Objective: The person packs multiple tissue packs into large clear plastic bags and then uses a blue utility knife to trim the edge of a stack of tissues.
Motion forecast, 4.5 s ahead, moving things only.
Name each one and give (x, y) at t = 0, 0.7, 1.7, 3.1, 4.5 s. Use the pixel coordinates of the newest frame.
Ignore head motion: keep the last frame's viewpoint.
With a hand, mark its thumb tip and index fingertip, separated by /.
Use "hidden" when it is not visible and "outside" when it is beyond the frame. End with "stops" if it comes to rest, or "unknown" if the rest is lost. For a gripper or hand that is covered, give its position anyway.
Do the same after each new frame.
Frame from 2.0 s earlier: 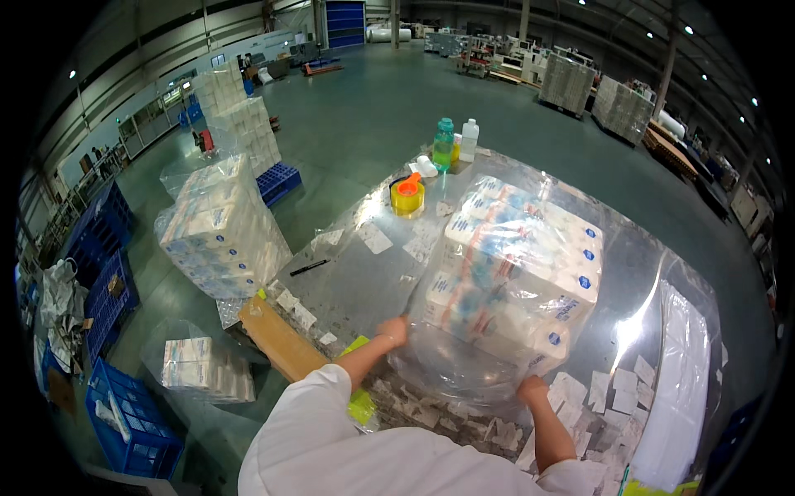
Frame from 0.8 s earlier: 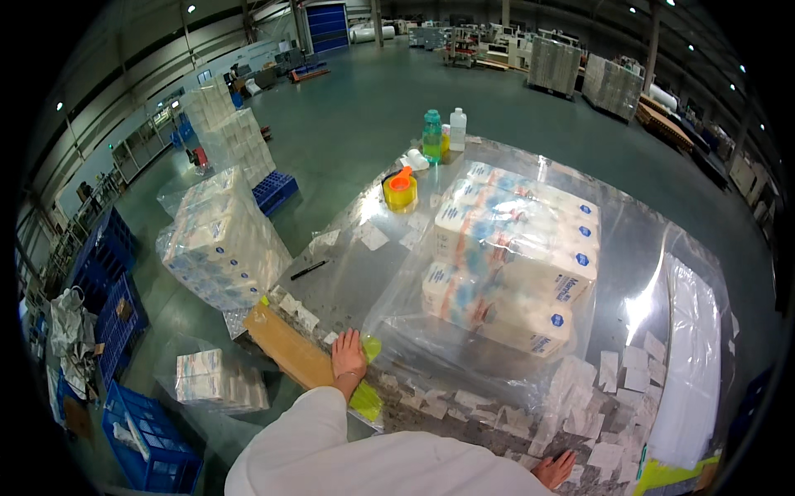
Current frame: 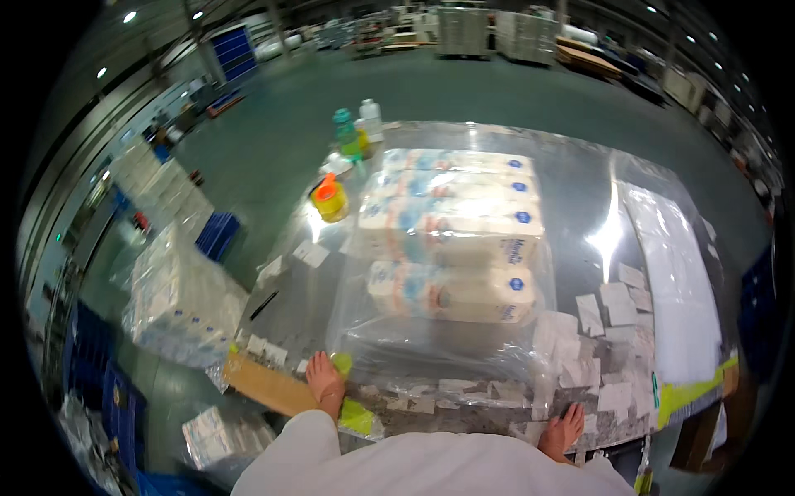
left hand: (331, 367)/(323, 353) (324, 359)/(315, 351) (313, 358)/(306, 347) (374, 397)/(358, 387) (601, 390)/(594, 387)
right hand: (555, 421)/(573, 405) (548, 413)/(567, 401) (549, 411)/(566, 399) (666, 346)/(666, 349) (638, 388)/(616, 382)

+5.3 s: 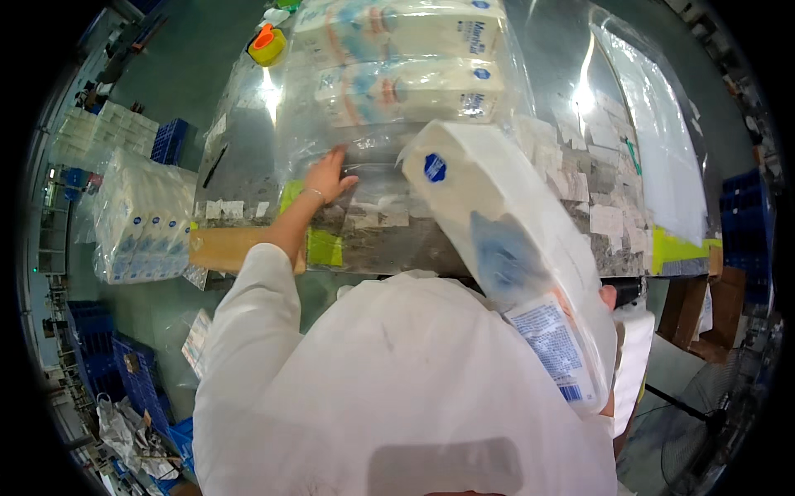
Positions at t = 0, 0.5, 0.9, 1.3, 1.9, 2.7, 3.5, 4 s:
large clear plastic bag of tissue packs: (404, 81) (423, 80) (425, 71) (374, 52) (375, 50) (382, 33) (405, 45) (411, 77)
long wrapped tissue pack: (509, 254) (472, 275) (458, 249) (435, 215) (427, 100) (399, 42) (410, 56) (410, 56)
long wrapped tissue pack: (631, 366) (631, 366) (631, 366) (631, 366) (631, 366) (631, 366) (631, 366) (647, 218)
left hand: (352, 179)/(346, 151) (353, 147)/(361, 130) (366, 134)/(371, 125) (335, 113)/(333, 111) (347, 116)/(348, 104) (319, 147)/(325, 139) (420, 113)/(426, 103) (422, 166)/(427, 171)
right hand: (601, 283)/(574, 268) (543, 300)/(513, 285) (518, 273)/(484, 262) (499, 227)/(463, 218) (436, 113)/(483, 127) (371, 65)/(374, 28) (570, 161)/(569, 160) (629, 244)/(635, 241)

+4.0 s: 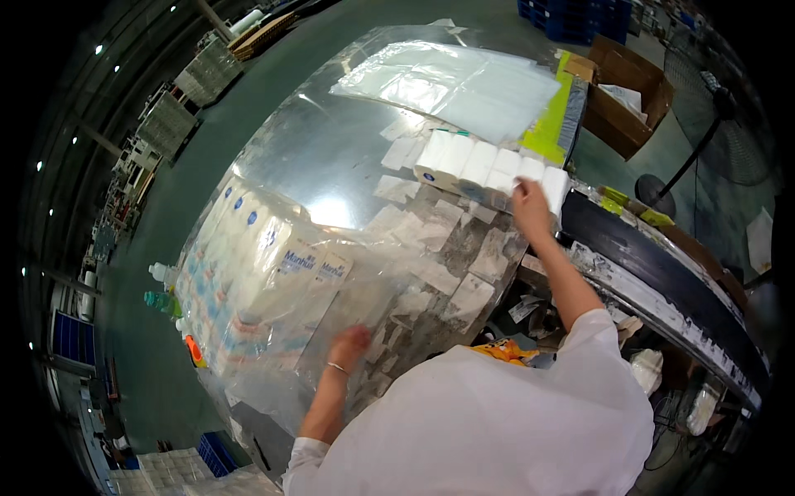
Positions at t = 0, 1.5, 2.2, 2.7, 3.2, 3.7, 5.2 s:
large clear plastic bag of tissue packs: (280, 291) (280, 291) (280, 291) (280, 291) (267, 294) (266, 302) (284, 302)
long wrapped tissue pack: (491, 174) (484, 248) (472, 262) (530, 236) (403, 366) (420, 313) (323, 319)
left hand: (359, 331)/(366, 328) (458, 277)/(455, 262) (447, 358)/(427, 286) (344, 380)/(311, 352) (258, 380)/(248, 376) (281, 414)/(279, 417) (372, 359)/(373, 364)
right hand: (517, 190)/(518, 179) (521, 266)/(499, 266) (528, 304)/(510, 265) (552, 254)/(525, 255) (427, 317)/(422, 324) (438, 284)/(430, 286) (614, 208)/(622, 200)

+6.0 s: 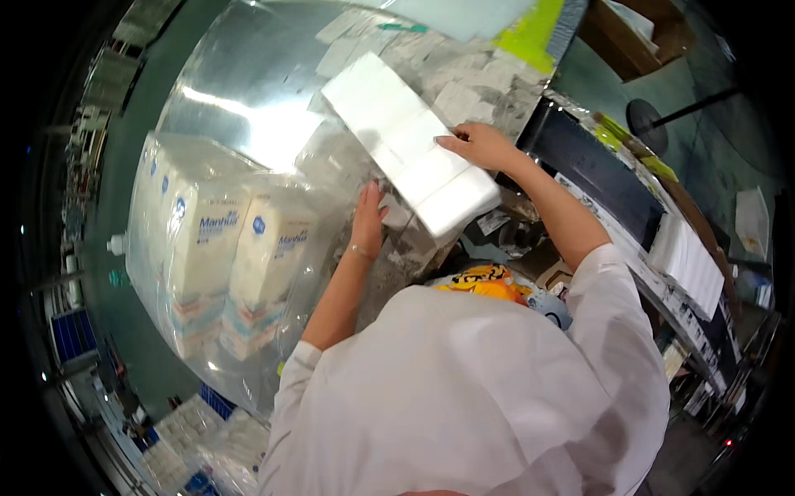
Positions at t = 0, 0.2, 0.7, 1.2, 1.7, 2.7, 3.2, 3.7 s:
large clear plastic bag of tissue packs: (224, 260) (224, 260) (224, 260) (224, 260) (224, 260) (206, 274) (206, 260) (224, 224)
long wrapped tissue pack: (410, 146) (393, 158) (408, 187) (447, 194) (422, 304) (288, 309) (222, 269) (223, 271)
left hand: (369, 187)/(376, 183) (362, 187)/(384, 181) (363, 195)/(395, 192) (434, 332)/(385, 247) (272, 408)/(248, 417) (224, 395)/(224, 393) (246, 392)/(243, 392) (249, 351)/(228, 351)
right hand: (440, 142)/(454, 141) (438, 147)/(440, 147) (439, 183)/(422, 185) (497, 220)/(464, 198) (481, 313)/(449, 280) (270, 348)/(306, 282) (225, 309)/(219, 263) (379, 148)/(407, 119)

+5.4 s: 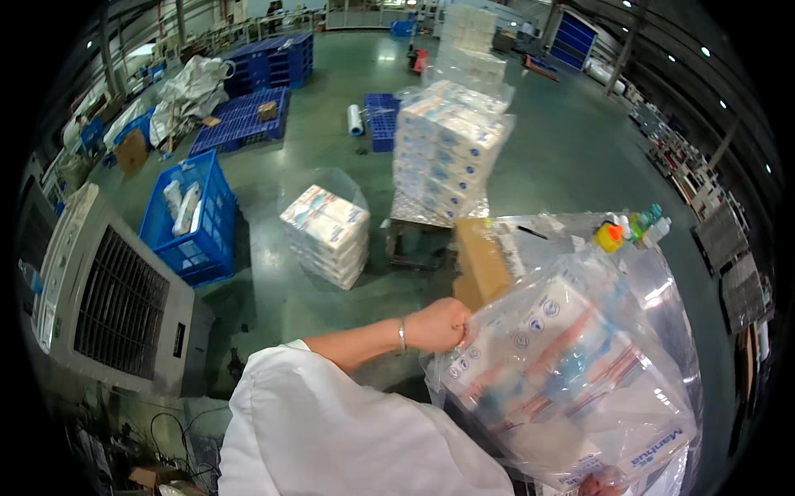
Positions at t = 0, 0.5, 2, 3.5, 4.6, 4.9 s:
large clear plastic bag of tissue packs: (571, 378) (351, 308) (280, 265) hidden hidden hidden
left hand: (455, 335)/(460, 345) (252, 313)/(255, 320) (245, 252)/(243, 255) (511, 366)/(510, 368) (599, 464)/(591, 461) (587, 453)/(582, 456)
right hand: (605, 477)/(611, 468) (530, 376)/(529, 371) (315, 309)/(313, 308) (472, 454)/(473, 451) outside/(586, 493) (604, 486)/(601, 490)

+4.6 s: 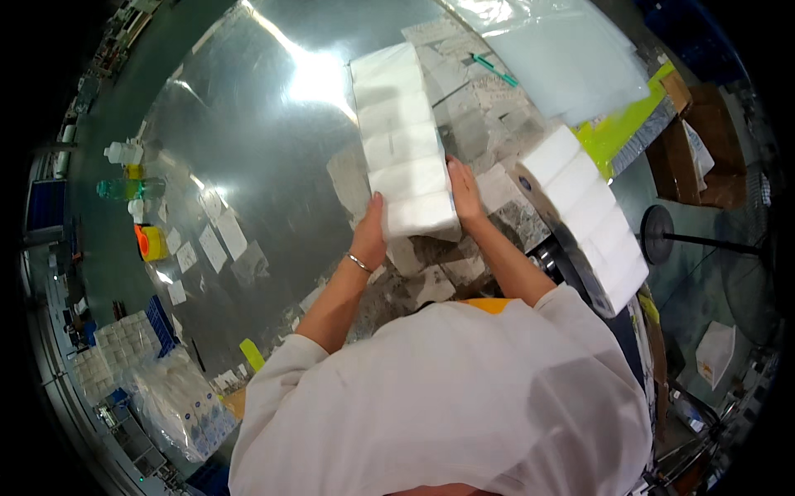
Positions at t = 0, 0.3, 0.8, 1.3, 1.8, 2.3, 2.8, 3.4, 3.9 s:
long wrapped tissue pack: (404, 143) (388, 153) (359, 183) (359, 183) (361, 167) (359, 104) (364, 97) (371, 87) (371, 87)
long wrapped tissue pack: (584, 221) (584, 221) (555, 169) (487, 170) (423, 106) (422, 66) stops
left hand: (384, 201)/(387, 193) (370, 222)/(381, 212) (377, 267)/(378, 240) (473, 233)/(460, 219) (358, 188)/(325, 174) (352, 100)/(348, 106) (350, 95)/(338, 108) (328, 209)/(342, 212) (339, 252)/(344, 254)
right hand: (451, 164)/(448, 157) (424, 181)/(438, 160) (632, 199)/(633, 201) (527, 190)/(524, 186) (425, 175)/(448, 109) (464, 68)/(475, 49) (559, 90)/(557, 89) (543, 91)/(557, 86) (593, 64)/(588, 63)

